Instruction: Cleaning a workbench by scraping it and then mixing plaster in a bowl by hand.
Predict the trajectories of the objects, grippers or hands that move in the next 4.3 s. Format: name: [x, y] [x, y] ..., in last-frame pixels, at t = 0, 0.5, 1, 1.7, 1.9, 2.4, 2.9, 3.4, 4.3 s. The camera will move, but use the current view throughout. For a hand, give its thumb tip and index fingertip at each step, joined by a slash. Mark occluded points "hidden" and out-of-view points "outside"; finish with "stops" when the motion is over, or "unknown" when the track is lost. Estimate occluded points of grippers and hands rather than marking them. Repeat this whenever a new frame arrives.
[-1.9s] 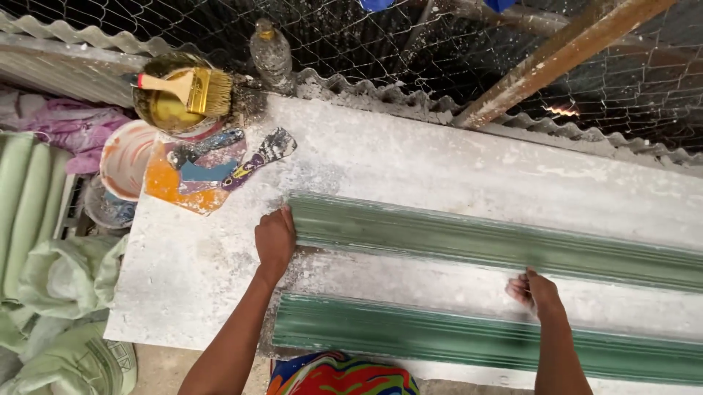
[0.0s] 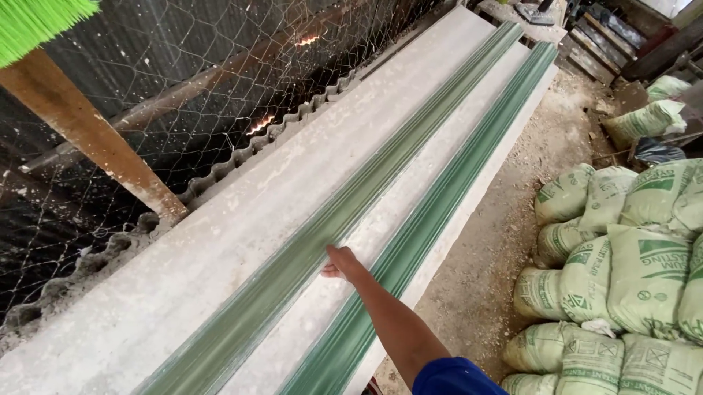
olive green cornice mold: [346, 208] [294, 255] [278, 289] [232, 342] stops
right hand: [325, 245]/[331, 256] [325, 254]/[336, 259] [315, 268]/[321, 281] outside outside outside outside outside outside

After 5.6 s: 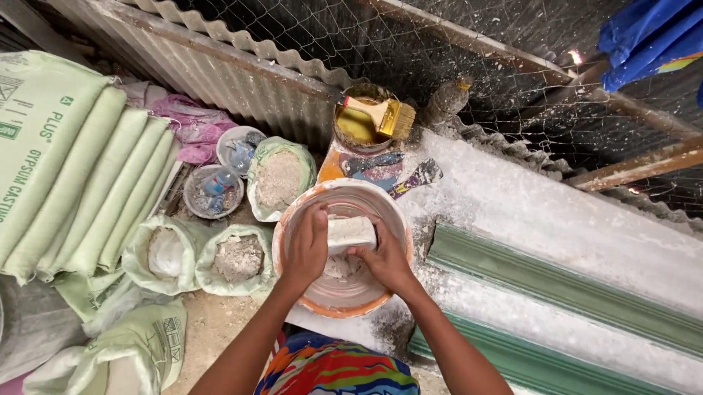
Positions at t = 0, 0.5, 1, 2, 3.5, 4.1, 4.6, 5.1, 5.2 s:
orange plastic bucket: [342, 249] [342, 249] [342, 249] [342, 249] [342, 249] [343, 268] [347, 250] [344, 289] [346, 285]
small white plastic scoop: [350, 234] [337, 250] [350, 246] hidden [375, 191] [399, 170] stops
purple-handled putty knife: [415, 179] [415, 179] [415, 179] [423, 175] [305, 230] hidden hidden hidden hidden
left hand: [322, 215]/[330, 208] [313, 210]/[327, 223] [325, 214]/[340, 221] [404, 206]/[404, 189] [286, 259]/[285, 229] [315, 220]/[316, 207] [297, 216]/[315, 205] [282, 246]/[303, 235] [279, 244]/[303, 234]
right hand: [345, 251]/[358, 215] [335, 227]/[358, 201] [360, 215]/[348, 212] [341, 259]/[346, 228] [386, 208]/[397, 177] [412, 202]/[411, 207] [412, 227]/[409, 233] [420, 241]/[401, 243] [424, 238]/[401, 240]

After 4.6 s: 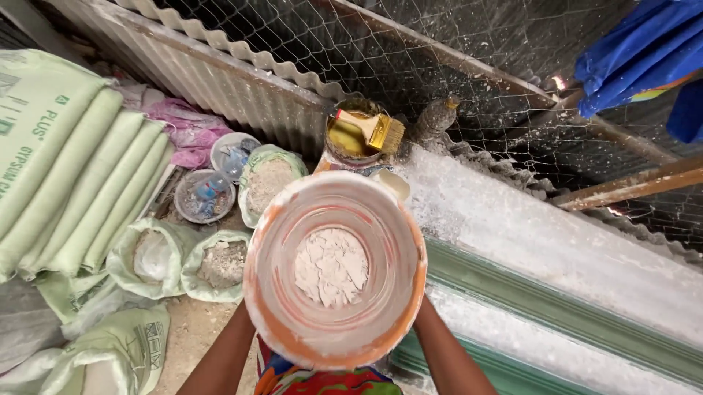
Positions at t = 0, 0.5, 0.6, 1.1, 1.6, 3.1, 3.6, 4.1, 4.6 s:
orange plastic bucket: [334, 269] [329, 309] [331, 305] [297, 300] [299, 290] [313, 293] [300, 288] [294, 252] [270, 268]
purple-handled putty knife: hidden hidden hidden hidden hidden hidden [286, 217] [294, 252] [288, 241]
left hand: [285, 234]/[304, 223] [268, 265]/[290, 254] [264, 262]/[289, 252] [293, 263]/[278, 240] [292, 202]/[289, 193] [286, 196]/[306, 202] [276, 230]/[278, 213] [279, 273]/[296, 243] [311, 265]/[309, 264]
right hand: [398, 248]/[396, 253] [406, 262]/[388, 263] [410, 260]/[388, 260] [330, 258]/[344, 234] [348, 243]/[346, 230] [367, 263]/[375, 252] [358, 257]/[355, 246] [326, 209]/[326, 197] [265, 223]/[267, 214]

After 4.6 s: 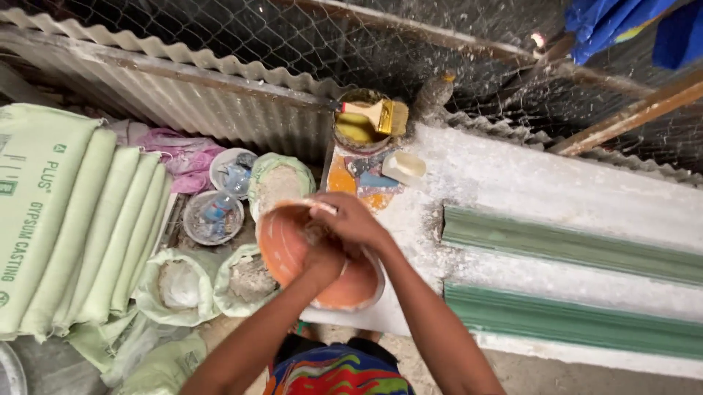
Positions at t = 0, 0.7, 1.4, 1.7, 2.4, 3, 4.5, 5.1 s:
orange plastic bucket: [320, 255] [317, 250] [318, 253] [313, 258] [330, 247] [343, 247] [328, 249] [340, 245]
purple-handled putty knife: [315, 234] hidden hidden [313, 265] [334, 249] [354, 234] hidden [288, 223]
left hand: [342, 251]/[339, 252] [300, 234]/[300, 237] [314, 247]/[314, 256] [348, 247]/[343, 249] [343, 224]/[339, 232] [362, 213]/[363, 221] [332, 291]/[330, 296] [293, 236]/[289, 244]
right hand: [308, 213]/[305, 206] [306, 202]/[298, 198] [304, 204]/[299, 204] [294, 220]/[291, 216] [324, 208]/[318, 205] [365, 206]/[360, 198] [344, 212]/[335, 206] [358, 199]/[351, 192]

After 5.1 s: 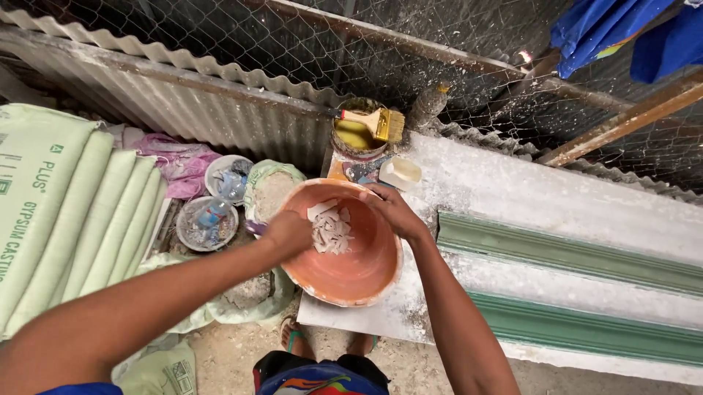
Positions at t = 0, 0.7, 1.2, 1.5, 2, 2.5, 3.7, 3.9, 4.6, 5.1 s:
orange plastic bucket: [339, 241] [362, 247] [361, 256] [364, 256] [356, 256] [337, 253] [355, 275] [254, 331] [225, 270] [353, 241]
purple-handled putty knife: [288, 222] [383, 261] [387, 239] [395, 254] [385, 300] [357, 296] [342, 250] [340, 243] [340, 243] [339, 236]
left hand: [292, 234]/[289, 243] [374, 262]/[369, 266] [379, 222]/[386, 233] [397, 238]/[403, 246] [389, 274]/[391, 271] [372, 262]/[372, 261] [295, 260]/[311, 257] [216, 286]/[233, 280] [156, 272]/[186, 286] [282, 252]/[287, 235]
right hand: [358, 196]/[351, 190] [411, 213]/[405, 206] [416, 229]/[409, 223] [419, 228]/[411, 223] [405, 226]/[394, 221] [370, 219]/[362, 212] [403, 262]/[402, 243] [317, 257]/[316, 250] [287, 225]/[265, 233] [405, 242]/[405, 224]

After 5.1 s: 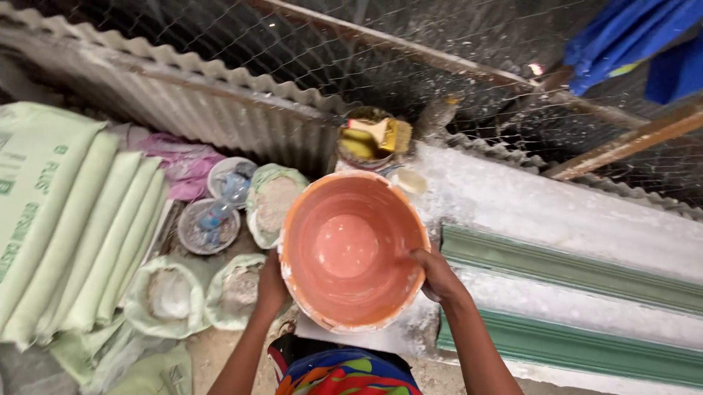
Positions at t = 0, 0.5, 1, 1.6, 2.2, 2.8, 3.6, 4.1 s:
orange plastic bucket: [353, 251] [416, 259] [405, 240] [394, 243] [402, 243] [379, 258] [362, 263] [366, 265]
purple-handled putty knife: [339, 246] [338, 240] [361, 204] stops
wide yellow paintbrush: [380, 132] [380, 132] [380, 132] [365, 117] [364, 114] [361, 272] [353, 298] hidden
left hand: [280, 261]/[285, 243] [331, 268]/[319, 263] [369, 158]/[365, 161] [373, 117]/[364, 122] [379, 108]/[363, 105] [359, 267]/[345, 243] [365, 293]/[356, 299] [371, 272]/[372, 271]
right hand: [405, 254]/[406, 235] [463, 258]/[456, 248] [449, 234]/[438, 218] [437, 232]/[427, 221] [450, 237]/[432, 233] [420, 287]/[420, 250] [397, 318]/[412, 278] [389, 325]/[413, 281]

